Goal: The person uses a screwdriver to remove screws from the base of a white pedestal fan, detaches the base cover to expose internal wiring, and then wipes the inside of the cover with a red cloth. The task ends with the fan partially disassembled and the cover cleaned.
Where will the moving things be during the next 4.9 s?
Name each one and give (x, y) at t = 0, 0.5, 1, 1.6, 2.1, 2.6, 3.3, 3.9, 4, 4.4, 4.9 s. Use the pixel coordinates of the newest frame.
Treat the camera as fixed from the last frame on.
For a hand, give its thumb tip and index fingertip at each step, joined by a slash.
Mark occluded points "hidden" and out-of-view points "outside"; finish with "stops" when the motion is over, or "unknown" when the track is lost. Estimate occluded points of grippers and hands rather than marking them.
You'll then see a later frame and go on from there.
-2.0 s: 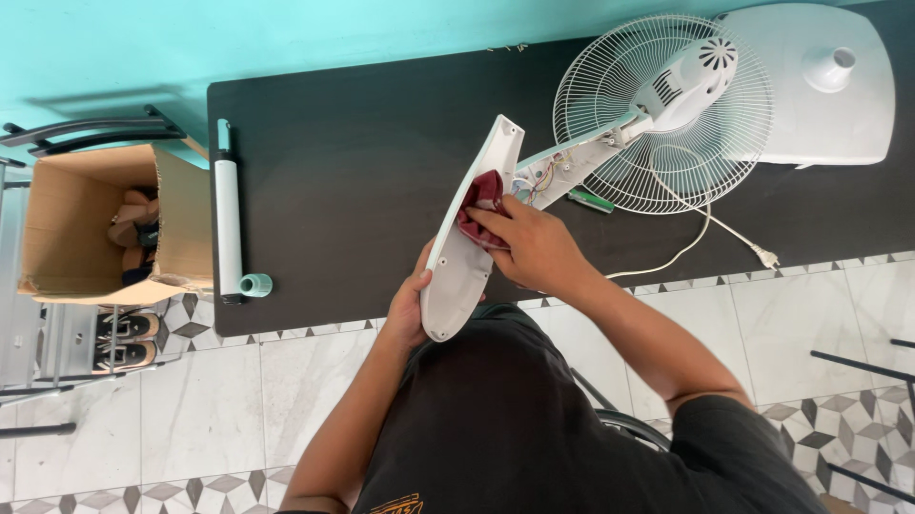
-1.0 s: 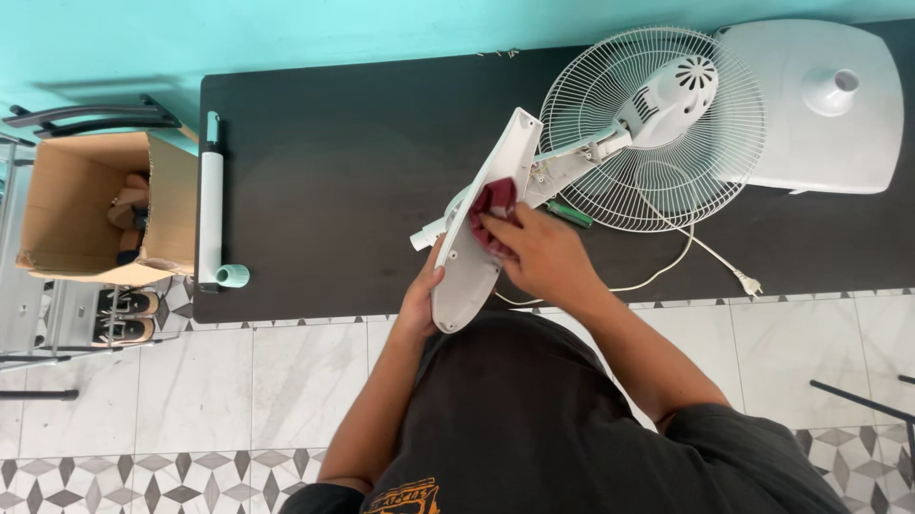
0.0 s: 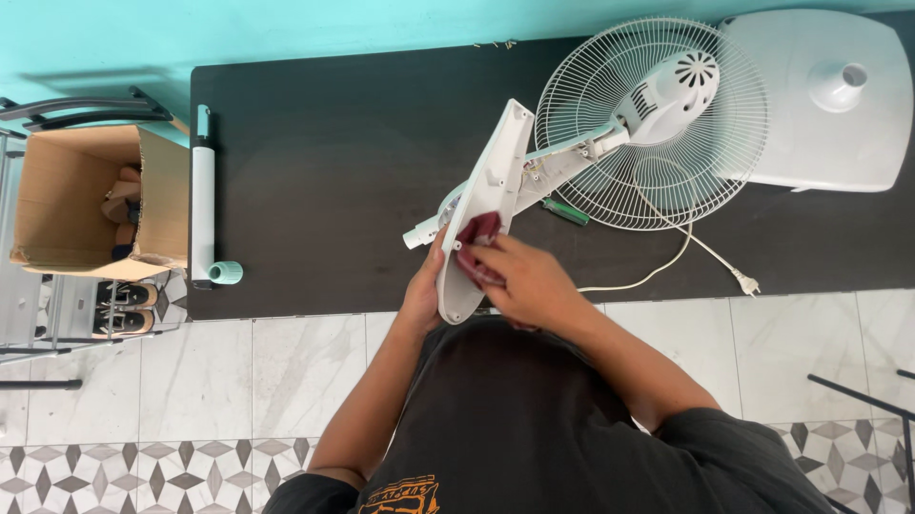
white plastic fan cover: (482, 217) (472, 217) (475, 216) (476, 215) (466, 215) (464, 211) (466, 210) (469, 217) (468, 215) (482, 226) (484, 230)
dark red cloth: (478, 244) (461, 270) (461, 272) (463, 284) (463, 286) (469, 285) (477, 268) (466, 291) (464, 288) (480, 263) (491, 251)
left hand: (438, 247)/(457, 219) (431, 246)/(447, 219) (432, 246)/(449, 220) (432, 247)/(454, 217) (432, 253)/(447, 220) (438, 261)/(449, 220) (437, 260)/(449, 221) (439, 260)/(451, 223) (434, 258)/(448, 224) (442, 262)/(459, 229) (447, 268)/(463, 230)
right hand: (486, 285)/(468, 251) (476, 305)/(450, 278) (480, 306)/(450, 282) (482, 315)/(453, 291) (483, 321)/(454, 296) (481, 315)/(464, 292) (488, 300)/(472, 276) (480, 323)/(460, 301) (480, 321)/(458, 297) (488, 299)/(470, 269) (496, 285)/(482, 257)

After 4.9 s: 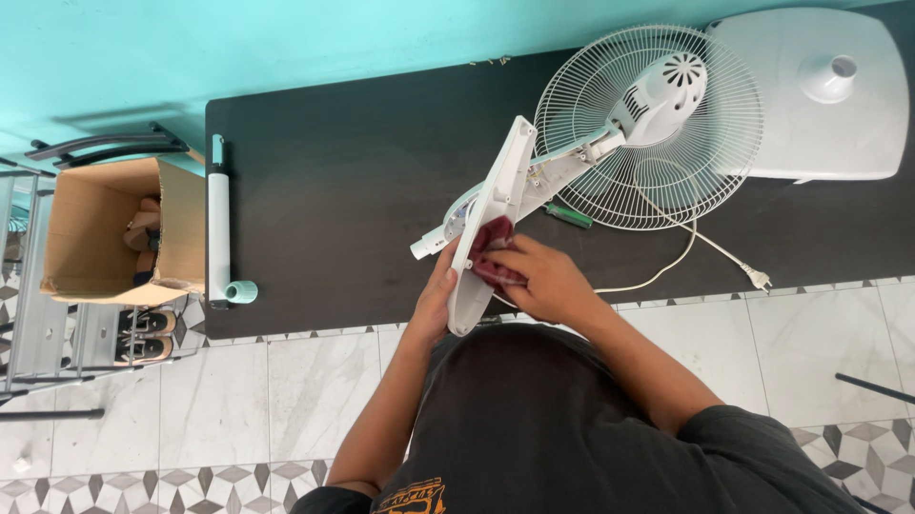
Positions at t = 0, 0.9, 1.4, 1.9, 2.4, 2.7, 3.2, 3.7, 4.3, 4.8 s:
white plastic fan cover: (486, 231) (490, 238) (488, 242) (488, 243) (489, 251) (492, 244) (486, 245) (481, 244) (460, 269) (443, 256)
dark red cloth: (493, 250) (500, 250) (503, 242) (507, 231) (505, 236) (507, 233) (502, 232) (493, 233) (471, 252) (462, 238)
left hand: (452, 269)/(467, 234) (455, 271)/(473, 238) (455, 272)/(472, 242) (455, 275)/(474, 246) (459, 276)/(475, 248) (458, 273)/(476, 243) (446, 276)/(469, 249) (448, 295)/(466, 234) (426, 262)/(464, 227) (410, 247)/(454, 205)
right hand: (499, 283)/(485, 256) (512, 283)/(493, 253) (513, 276)/(497, 248) (514, 266)/(500, 239) (519, 268)/(501, 245) (516, 267)/(503, 241) (510, 266)/(498, 238) (510, 269)/(486, 227) (483, 278)/(461, 240) (484, 268)/(457, 227)

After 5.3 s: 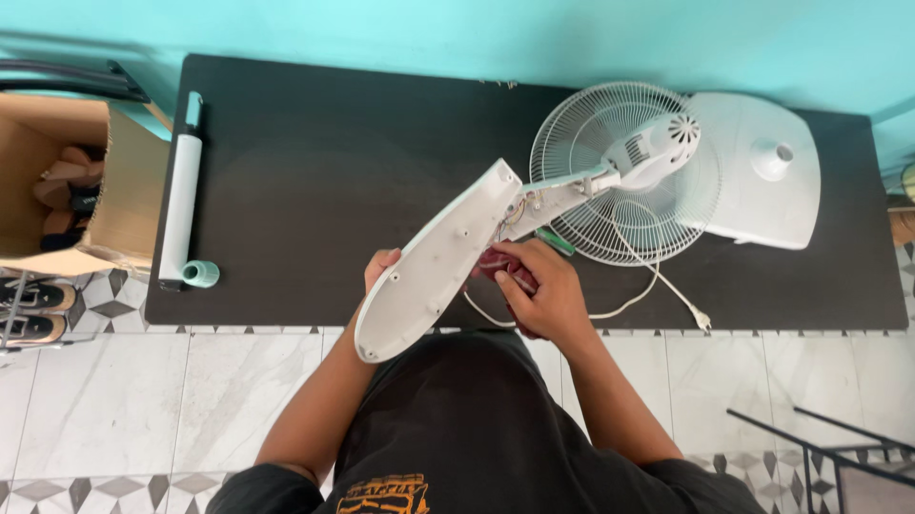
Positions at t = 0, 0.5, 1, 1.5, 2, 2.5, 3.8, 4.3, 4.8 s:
white plastic fan cover: (435, 264) (432, 279) (422, 281) (414, 280) (413, 286) stops
dark red cloth: (503, 268) (488, 252) (479, 260) (465, 277) (465, 273) (488, 253) (494, 258) (487, 261) (484, 264)
left hand: (394, 248)/(466, 238) (399, 264)/(462, 244) (393, 268)/(454, 246) (394, 268)/(436, 233) (389, 273)/(440, 234) (392, 277)/(449, 236) (407, 280)/(453, 235) (407, 277)/(452, 238) (401, 275)/(452, 237)
right hand: (503, 277)/(498, 243) (494, 270)/(477, 236) (476, 277)/(466, 238) (463, 284)/(452, 244) (468, 281)/(461, 248) (492, 264)/(487, 231) (493, 243)/(500, 222) (486, 262)/(482, 229) (487, 274)/(477, 238)

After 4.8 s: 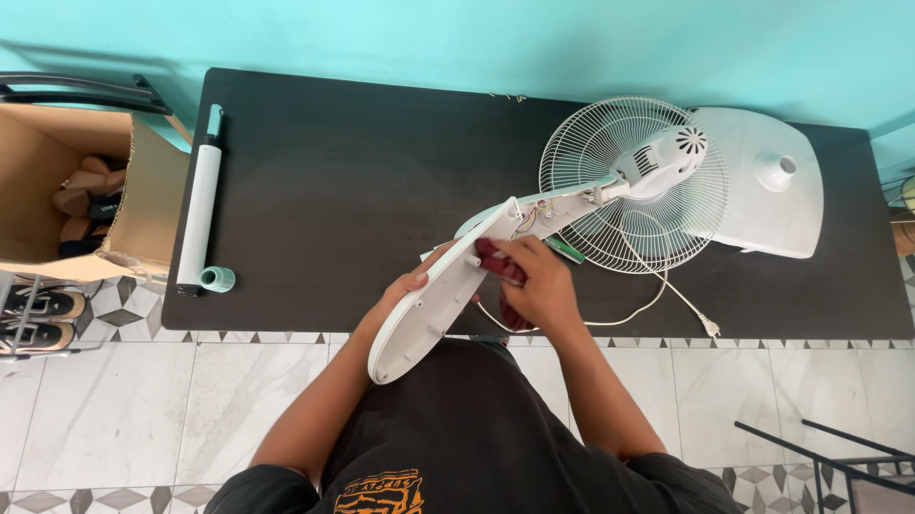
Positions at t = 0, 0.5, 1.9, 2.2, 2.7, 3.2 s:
dark red cloth: (502, 266) (512, 262) (506, 260) (497, 265) (485, 274) (494, 273)
right hand: (504, 275)/(495, 240) (515, 270)/(505, 232) (503, 266)/(497, 231) (493, 272)/(490, 240) stops

